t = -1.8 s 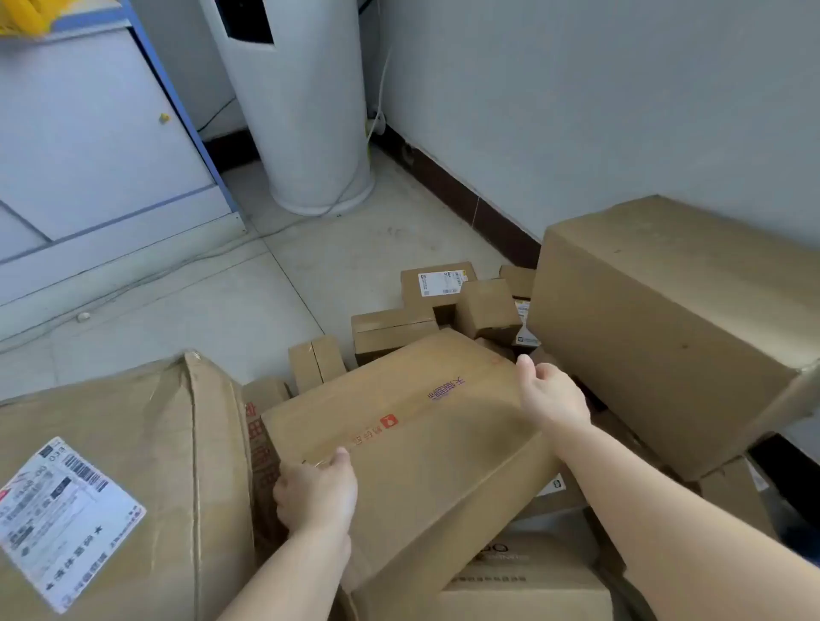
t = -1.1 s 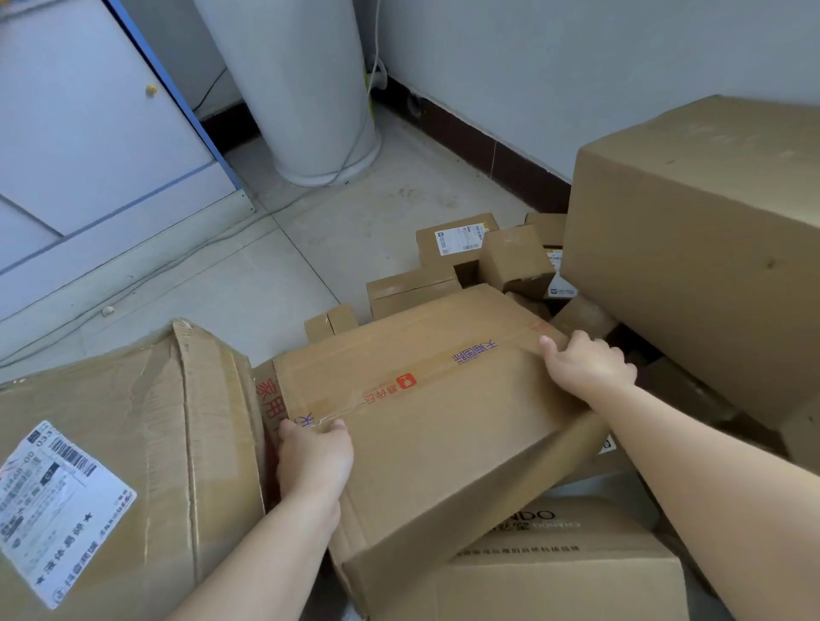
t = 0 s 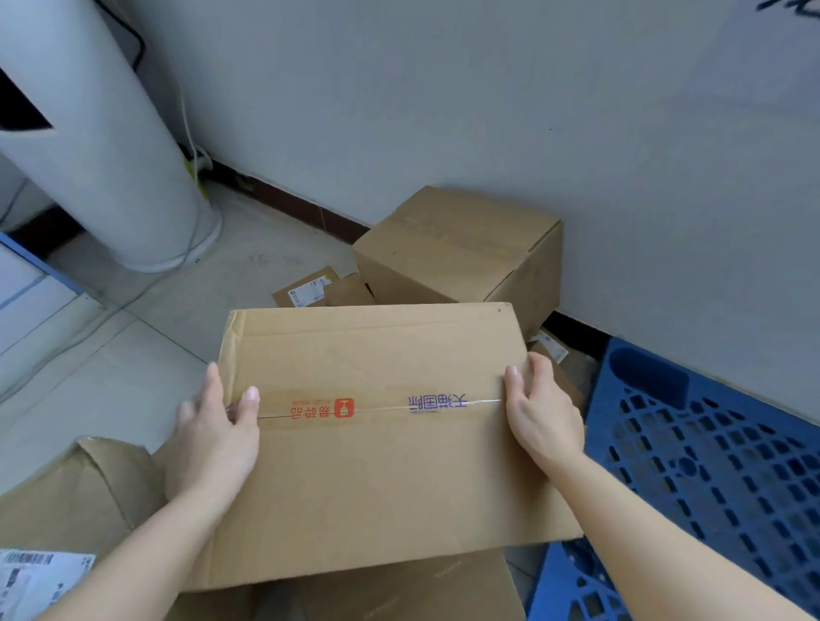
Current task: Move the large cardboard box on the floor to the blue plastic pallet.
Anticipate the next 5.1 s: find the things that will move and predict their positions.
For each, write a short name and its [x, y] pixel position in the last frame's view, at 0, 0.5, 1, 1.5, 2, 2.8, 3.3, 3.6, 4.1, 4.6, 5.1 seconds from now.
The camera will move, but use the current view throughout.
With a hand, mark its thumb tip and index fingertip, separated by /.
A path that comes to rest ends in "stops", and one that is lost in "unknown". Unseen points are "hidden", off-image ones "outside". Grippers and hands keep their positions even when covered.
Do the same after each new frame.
cardboard box with red and purple printed tape: [382, 435] [466, 393] [629, 382] outside outside outside [690, 616] [694, 620] [688, 589] stops
left hand: [246, 385]/[208, 359] [314, 314]/[284, 266] [500, 262]/[470, 198] outside/[758, 358] outside [678, 580]/[649, 529] [653, 574]/[629, 522] [655, 573]/[627, 520] [668, 553]/[618, 498] [491, 539]/[436, 500] [364, 571]/[313, 555]
right hand: [517, 365]/[526, 359] [650, 335]/[663, 300] outside outside outside outside outside outside outside [649, 538]/[646, 500] [508, 522]/[513, 490]

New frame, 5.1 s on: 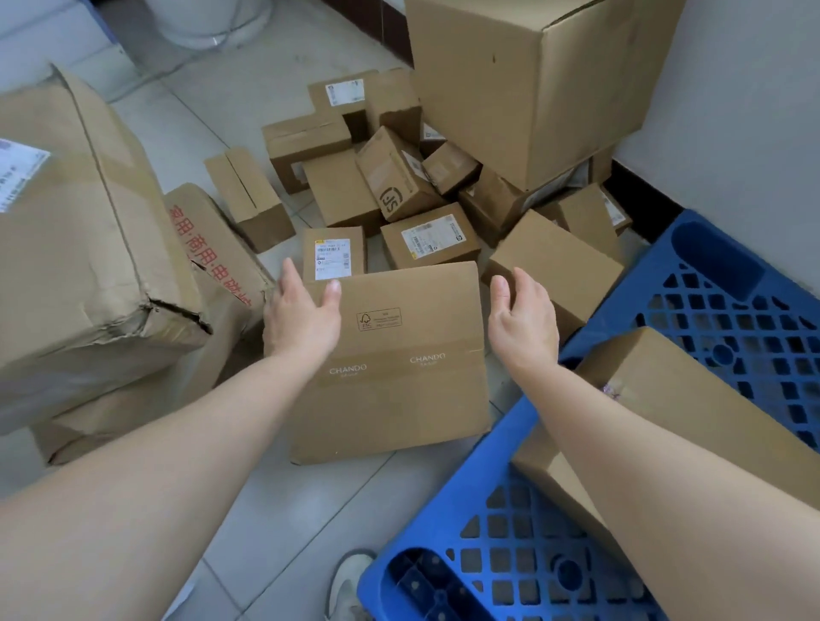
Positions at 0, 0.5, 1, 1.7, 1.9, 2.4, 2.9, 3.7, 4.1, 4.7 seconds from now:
CHANDO cardboard box: [391, 361] [383, 360] [385, 358] [397, 324] [409, 292] [525, 265] [688, 421] outside outside outside
left hand: [328, 276]/[279, 252] [306, 342]/[267, 331] [295, 348]/[273, 355] [268, 287]/[227, 271] [265, 241]/[219, 220] [357, 158]/[288, 115] [604, 255]/[526, 188] outside/[598, 531] outside/[539, 590] outside/[501, 571]
right hand: [500, 275]/[517, 262] [464, 325]/[489, 315] [467, 331]/[487, 327] [519, 284]/[540, 274] [555, 251]/[581, 239] outside outside outside outside outside

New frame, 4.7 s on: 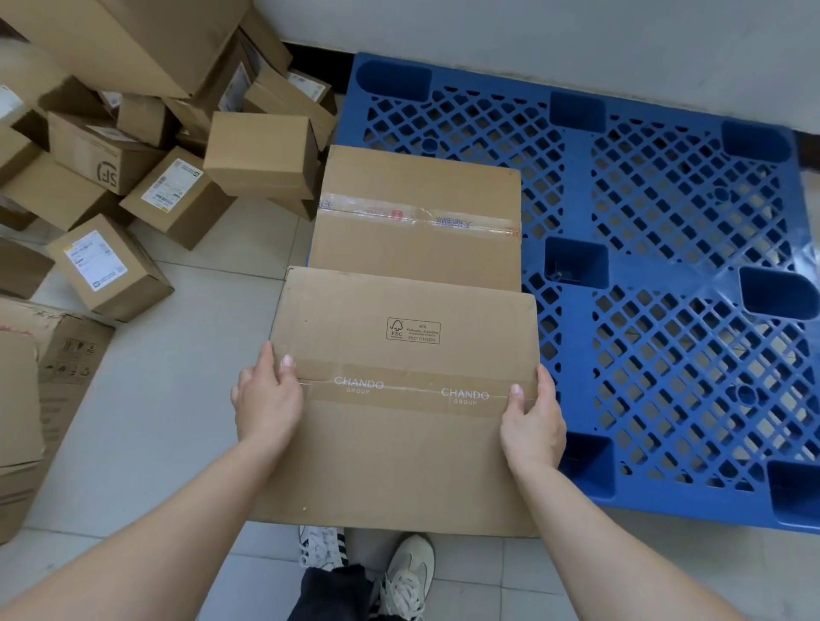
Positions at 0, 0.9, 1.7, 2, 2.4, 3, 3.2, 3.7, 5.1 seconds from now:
CHANDO cardboard box: [402, 399] [403, 393] [404, 389] [400, 378] stops
left hand: [282, 358]/[266, 341] [297, 365]/[286, 351] [287, 338]/[282, 332] [249, 282]/[244, 279] [32, 196]/[74, 208] outside outside unknown
right hand: [521, 384]/[545, 362] [498, 395]/[520, 374] [484, 362]/[510, 349] [471, 300]/[501, 290] [368, 180]/[404, 171] outside outside outside outside

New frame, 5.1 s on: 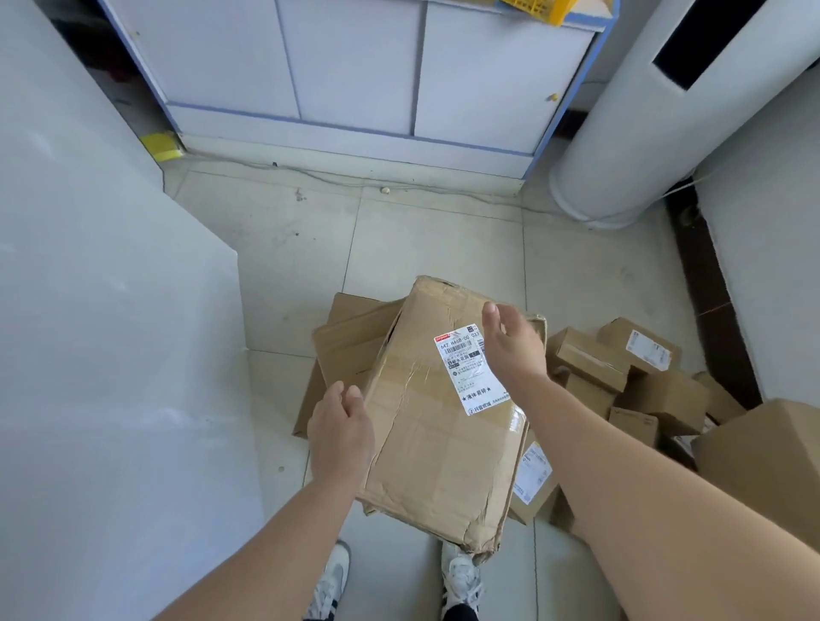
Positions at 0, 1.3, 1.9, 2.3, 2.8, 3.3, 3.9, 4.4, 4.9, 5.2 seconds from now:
worn cardboard box with red-cornered shipping label: [446, 410] [443, 416] [425, 399] [448, 373] [564, 413] outside outside outside outside outside
left hand: [345, 390]/[339, 401] [343, 459]/[338, 472] [307, 390]/[299, 397] [335, 331]/[325, 320] [454, 319]/[443, 294] [637, 522]/[614, 466] outside outside outside outside
right hand: [492, 302]/[490, 307] [486, 303]/[505, 311] [513, 338]/[521, 327] [576, 350]/[580, 346] [761, 478]/[749, 469] outside unknown

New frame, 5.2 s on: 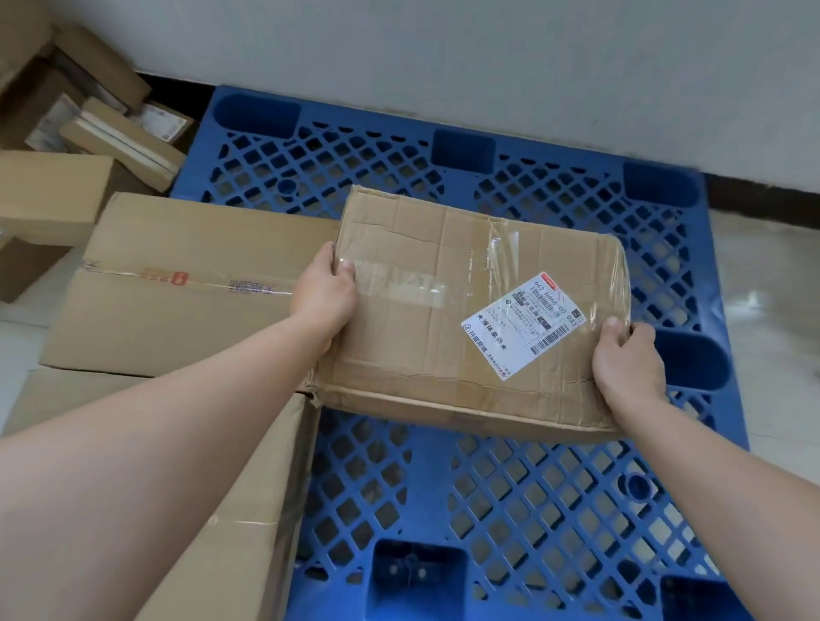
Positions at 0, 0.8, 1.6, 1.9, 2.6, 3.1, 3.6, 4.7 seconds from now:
worn cardboard box with red-cornered shipping label: [471, 311] [453, 321] [444, 351] stops
left hand: [342, 252]/[329, 236] [371, 313]/[345, 286] [316, 258]/[292, 240] [114, 178]/[76, 159] unknown
right hand: [620, 319]/[631, 330] [555, 336]/[567, 339] [521, 258]/[543, 257] [436, 157]/[469, 165] outside unknown

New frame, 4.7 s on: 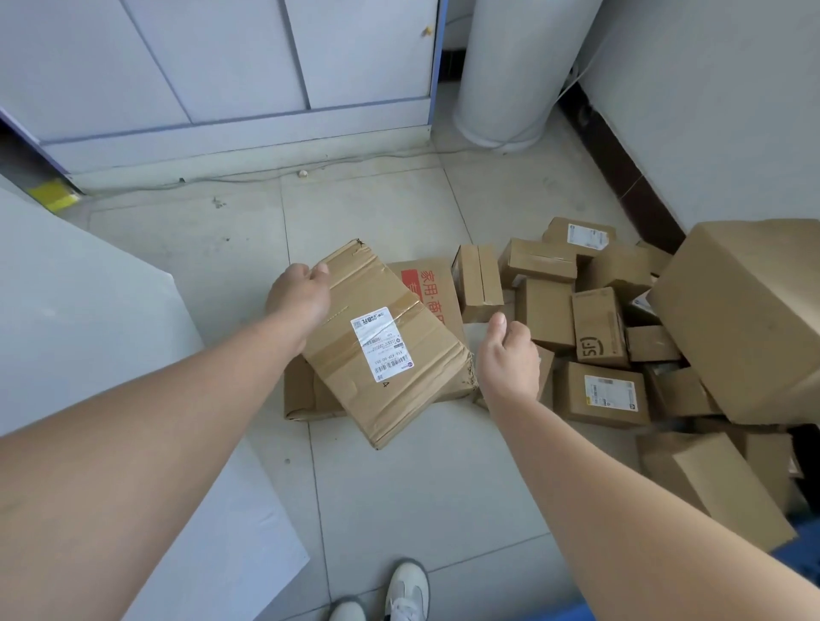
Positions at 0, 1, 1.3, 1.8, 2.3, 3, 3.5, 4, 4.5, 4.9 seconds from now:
creased cardboard box marked 4 with brown tape: [374, 343] [372, 342] [376, 342] [389, 346] [473, 325] outside outside outside outside outside
left hand: [315, 260]/[313, 273] [316, 269]/[307, 273] [310, 278]/[296, 283] [301, 286]/[296, 296] [361, 236]/[362, 254] [672, 385]/[639, 389] outside outside outside outside
right hand: [503, 313]/[504, 322] [439, 365]/[463, 370] [449, 356]/[473, 356] [468, 359]/[480, 364] [610, 349]/[629, 356] outside outside unknown

